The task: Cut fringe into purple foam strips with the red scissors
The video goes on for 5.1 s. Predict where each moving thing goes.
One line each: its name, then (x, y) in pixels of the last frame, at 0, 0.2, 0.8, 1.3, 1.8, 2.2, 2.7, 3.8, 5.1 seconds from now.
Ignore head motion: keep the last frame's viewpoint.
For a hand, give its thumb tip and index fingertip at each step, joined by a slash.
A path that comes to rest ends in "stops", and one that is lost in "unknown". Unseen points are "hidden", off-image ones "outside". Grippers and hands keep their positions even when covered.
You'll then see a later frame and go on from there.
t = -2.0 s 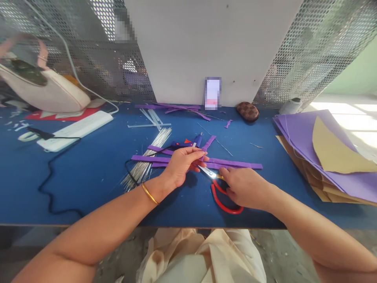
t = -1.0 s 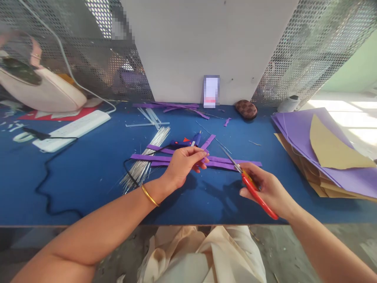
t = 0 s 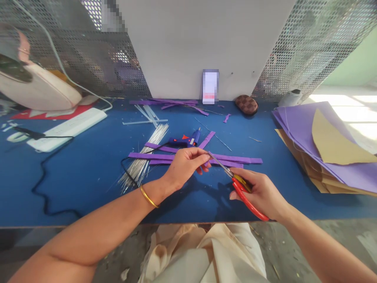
red and yellow handled scissors: (236, 180) (237, 182) (245, 183) (237, 184) (233, 183) (234, 185) (239, 191) (236, 183) (221, 186)
left hand: (211, 156)/(212, 160) (212, 158)/(212, 162) (213, 156)/(210, 157) (207, 154)/(203, 153) (211, 157)/(211, 156) (212, 158)/(212, 159) (214, 162)/(213, 163) (206, 155)/(208, 151) (176, 148)/(176, 139)
right hand: (228, 194)/(226, 175) (229, 196)/(227, 176) (237, 195)/(235, 174) (227, 198)/(229, 176) (222, 198)/(227, 174) (225, 199)/(228, 177) (230, 203)/(232, 182) (241, 192)/(241, 168) (196, 139)/(196, 142)

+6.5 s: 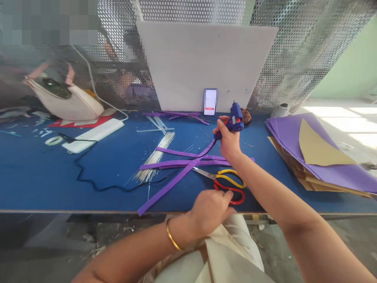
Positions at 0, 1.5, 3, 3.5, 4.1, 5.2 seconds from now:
blue hot glue gun with cord: (232, 122) (228, 153) (231, 166) stops
left hand: (233, 212)/(230, 200) (209, 179)/(210, 175) (199, 176)/(201, 177) (203, 175)/(205, 175) stops
right hand: (218, 120)/(221, 118) (227, 168)/(224, 158) (236, 179)/(239, 171) (235, 174)/(237, 170) stops

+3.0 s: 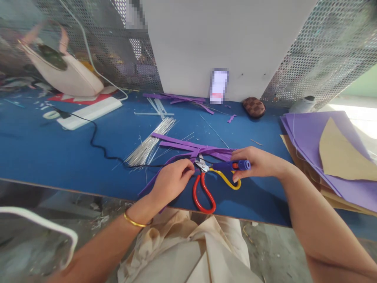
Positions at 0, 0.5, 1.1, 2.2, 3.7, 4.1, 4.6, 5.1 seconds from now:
blue hot glue gun with cord: (230, 166) (232, 163) (231, 165) (233, 164) (241, 156) (239, 148) stops
left hand: (192, 171)/(194, 173) (197, 172)/(199, 171) (198, 171)/(199, 172) (198, 169)/(201, 169) (203, 170)/(205, 171) (211, 167)/(212, 169) (210, 168)/(211, 166) (211, 172)/(215, 169)
right hand: (233, 182)/(239, 173) (233, 177)/(237, 171) (232, 179)/(237, 171) (231, 178)/(240, 171) (238, 171)/(247, 165) (233, 161)/(253, 155) (233, 160)/(252, 156) (235, 159)/(249, 156)

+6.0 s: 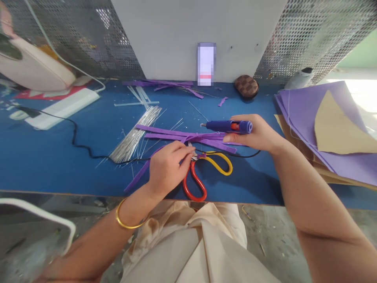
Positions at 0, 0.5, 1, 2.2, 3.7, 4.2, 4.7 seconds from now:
blue hot glue gun with cord: (229, 127) (252, 100) (247, 27) (98, 95) (114, 120) stops
left hand: (192, 154)/(196, 149) (183, 145)/(185, 146) (139, 122)/(138, 123) outside (44, 134)/(48, 138) (19, 133)/(20, 138) (63, 130)/(59, 124)
right hand: (222, 143)/(235, 136) (232, 117)/(241, 113) (257, 3)/(237, 45) (93, 87)/(90, 92) (110, 110)/(118, 112) (90, 107)/(99, 103) (217, 150)/(209, 145)

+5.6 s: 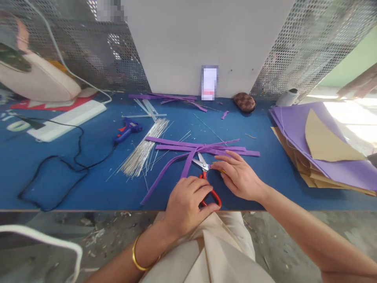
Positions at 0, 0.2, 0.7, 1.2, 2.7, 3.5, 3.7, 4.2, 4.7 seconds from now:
left hand: (217, 205)/(214, 191) (217, 205)/(214, 191) (218, 205)/(214, 191) (218, 205)/(214, 191) (217, 205)/(214, 190) (219, 205)/(214, 190) (219, 205)/(214, 190) (218, 204)/(214, 191) (188, 162)/(188, 158)
right hand: (225, 175)/(212, 168) (230, 170)/(217, 165) (229, 173)/(215, 166) (230, 174)/(215, 165) (232, 174)/(217, 165) (230, 176)/(213, 165) (228, 177)/(211, 167) (237, 164)/(229, 159) (222, 185)/(221, 174)

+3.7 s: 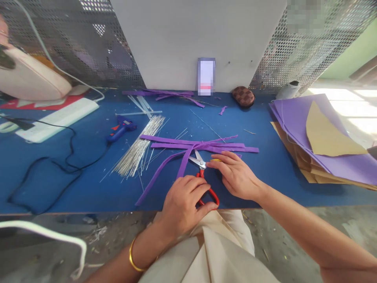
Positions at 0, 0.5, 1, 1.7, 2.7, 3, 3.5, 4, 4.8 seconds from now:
red and yellow handled scissors: (204, 171) (206, 170) (208, 170) (268, 170) (242, 125) (239, 128) (269, 117) (290, 109) (342, 106)
long purple foam strip: (186, 159) (186, 159) (186, 159) (186, 159) (171, 180) (172, 182) (181, 182) (167, 165) (167, 165)
long purple foam strip: (167, 160) (167, 160) (167, 160) (167, 160) (214, 136) (213, 134) (215, 127) (225, 133) (259, 105)
left hand: (216, 204)/(212, 189) (216, 203)/(212, 190) (183, 161)/(184, 157) (194, 124)/(192, 127) (202, 133)/(210, 126) (202, 132)/(211, 124) (201, 145)/(207, 140) (216, 155)/(206, 153) (205, 119)/(205, 117)
right hand: (226, 175)/(208, 165) (235, 162)/(226, 156) (220, 183)/(219, 171) (266, 184)/(261, 151) (227, 126)/(231, 123) (223, 129)/(229, 126) (249, 114)/(258, 109) (267, 107)/(276, 101) (318, 94)/(328, 104)

